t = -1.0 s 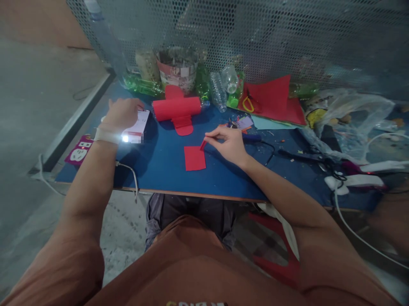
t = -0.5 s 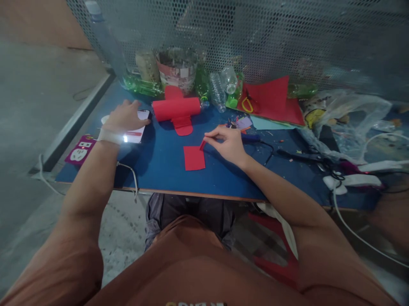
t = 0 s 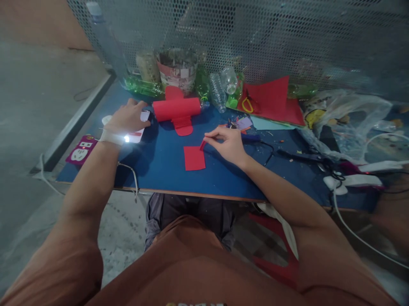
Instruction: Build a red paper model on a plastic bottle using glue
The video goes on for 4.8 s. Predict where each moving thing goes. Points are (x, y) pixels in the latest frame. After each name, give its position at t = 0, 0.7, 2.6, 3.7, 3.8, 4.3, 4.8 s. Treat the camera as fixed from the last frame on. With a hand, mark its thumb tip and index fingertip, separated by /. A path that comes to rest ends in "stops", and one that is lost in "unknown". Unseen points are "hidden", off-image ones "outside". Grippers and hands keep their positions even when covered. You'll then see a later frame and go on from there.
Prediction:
thin rolled red paper strip: (204, 144) (208, 138) (199, 126) stops
purple hot glue gun: (246, 134) (246, 134) (246, 105) (226, 127) (224, 128) (220, 131) (220, 131)
left hand: (148, 123)/(147, 106) (209, 138)/(210, 135) (204, 130)/(198, 128) (199, 127)/(195, 124) (199, 127)/(195, 125) stops
right hand: (200, 138)/(204, 139) (208, 131)/(212, 131) (245, 111)/(235, 113) (236, 108)/(220, 134) (236, 108)/(219, 135) (233, 112)/(213, 139) (230, 112)/(213, 137)

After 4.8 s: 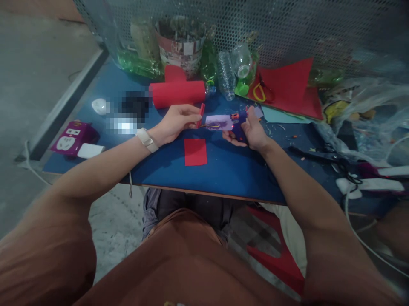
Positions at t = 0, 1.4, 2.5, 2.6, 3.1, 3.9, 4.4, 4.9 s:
purple hot glue gun: (228, 122) (228, 122) (231, 118) (232, 117) (233, 115) (238, 108) (241, 107) hidden
left hand: (203, 119)/(201, 116) (204, 120)/(201, 117) (203, 121)/(202, 118) (203, 121)/(202, 118) (203, 121)/(203, 120) (204, 124)/(204, 124) (205, 120)/(201, 118) (210, 118)/(201, 117)
right hand: (240, 99)/(218, 128) (241, 98)/(219, 128) (251, 98)/(228, 126) (251, 96)/(228, 125) (254, 93)/(231, 124) (259, 88)/(230, 120) (278, 87)/(232, 121) unknown

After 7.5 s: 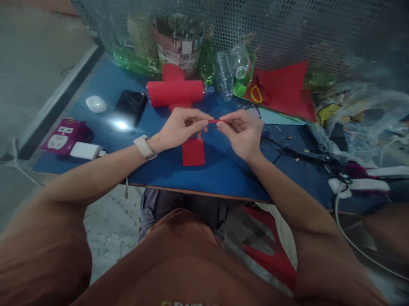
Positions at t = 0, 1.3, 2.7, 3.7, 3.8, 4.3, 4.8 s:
thin rolled red paper strip: (211, 122) (208, 114) stops
left hand: (214, 122)/(213, 124) (207, 113)/(205, 115) (208, 113)/(205, 117) stops
right hand: (215, 124)/(219, 121) (232, 111)/(233, 113) (221, 120)/(227, 117) (223, 116)/(224, 113) (222, 118)/(224, 116) (215, 127)/(228, 127) (227, 114)/(223, 119)

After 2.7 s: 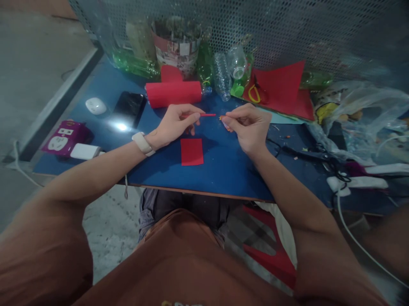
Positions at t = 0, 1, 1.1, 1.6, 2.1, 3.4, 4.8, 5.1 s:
thin rolled red paper strip: (206, 115) (206, 116) (206, 116) (206, 117) (206, 117) (206, 117) (209, 128) (204, 133)
left hand: (206, 114)/(203, 117) (208, 115)/(204, 118) (207, 115)/(204, 118) (207, 115)/(204, 118) (207, 115)/(204, 119) (207, 115)/(203, 119) (207, 128)/(206, 128) (198, 127)/(200, 124)
right hand: (219, 120)/(224, 117) (221, 116)/(222, 113) (219, 118)/(222, 116) (213, 127)/(226, 127) (224, 114)/(221, 119) (226, 112)/(221, 117) (226, 122)/(229, 129) (244, 123)/(240, 118)

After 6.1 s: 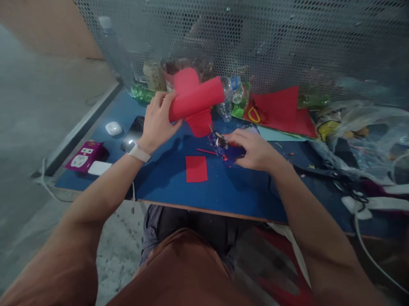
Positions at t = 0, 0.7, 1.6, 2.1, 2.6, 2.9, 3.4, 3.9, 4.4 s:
purple hot glue gun: (225, 148) (245, 130) (275, 119) (268, 122) (275, 117) (264, 119) (250, 121) (277, 116) (260, 125)
plastic bottle wrapped in red paper with wings: (197, 99) (203, 102) (213, 128) (218, 124) (225, 138) (220, 143) (217, 162) (205, 123) (206, 118)
left hand: (185, 120)/(178, 96) (184, 125)/(184, 97) (192, 138)/(198, 117) (202, 142)/(198, 118) (209, 146)/(207, 127) (209, 140)/(204, 133) (217, 156)/(216, 149) (201, 126)/(201, 118) (195, 122)/(198, 116)
right hand: (230, 157)/(226, 147) (237, 137)/(233, 140) (252, 120)/(258, 123) (244, 122)/(248, 125) (252, 122)/(254, 125) (244, 121)/(249, 126) (230, 134)/(239, 132) (260, 113)/(251, 121) (233, 126)/(237, 130)

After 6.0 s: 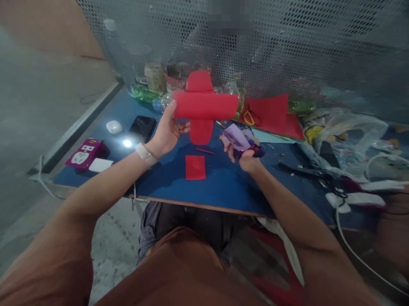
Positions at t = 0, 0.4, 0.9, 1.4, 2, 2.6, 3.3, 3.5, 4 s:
purple hot glue gun: (241, 141) (229, 141) (219, 147) (216, 147) stops
plastic bottle wrapped in red paper with wings: (204, 106) (202, 106) (202, 107) (203, 109) (209, 115) (211, 117) (211, 117) (210, 116) (208, 114)
left hand: (175, 99)/(189, 102) (174, 100)/(185, 98) (175, 99)/(186, 101) (176, 101)/(187, 104) (183, 106)/(194, 107) (186, 106)/(196, 110) (185, 107)/(196, 111) (184, 106)/(194, 108) (183, 104)/(196, 109)
right hand: (248, 151)/(226, 146) (245, 155)/(219, 147) (233, 166)/(214, 154) (225, 167)/(216, 154) (216, 171)/(212, 148) (211, 174)/(212, 150) (209, 173)/(211, 150) (210, 172)/(212, 149) (213, 169)/(212, 146)

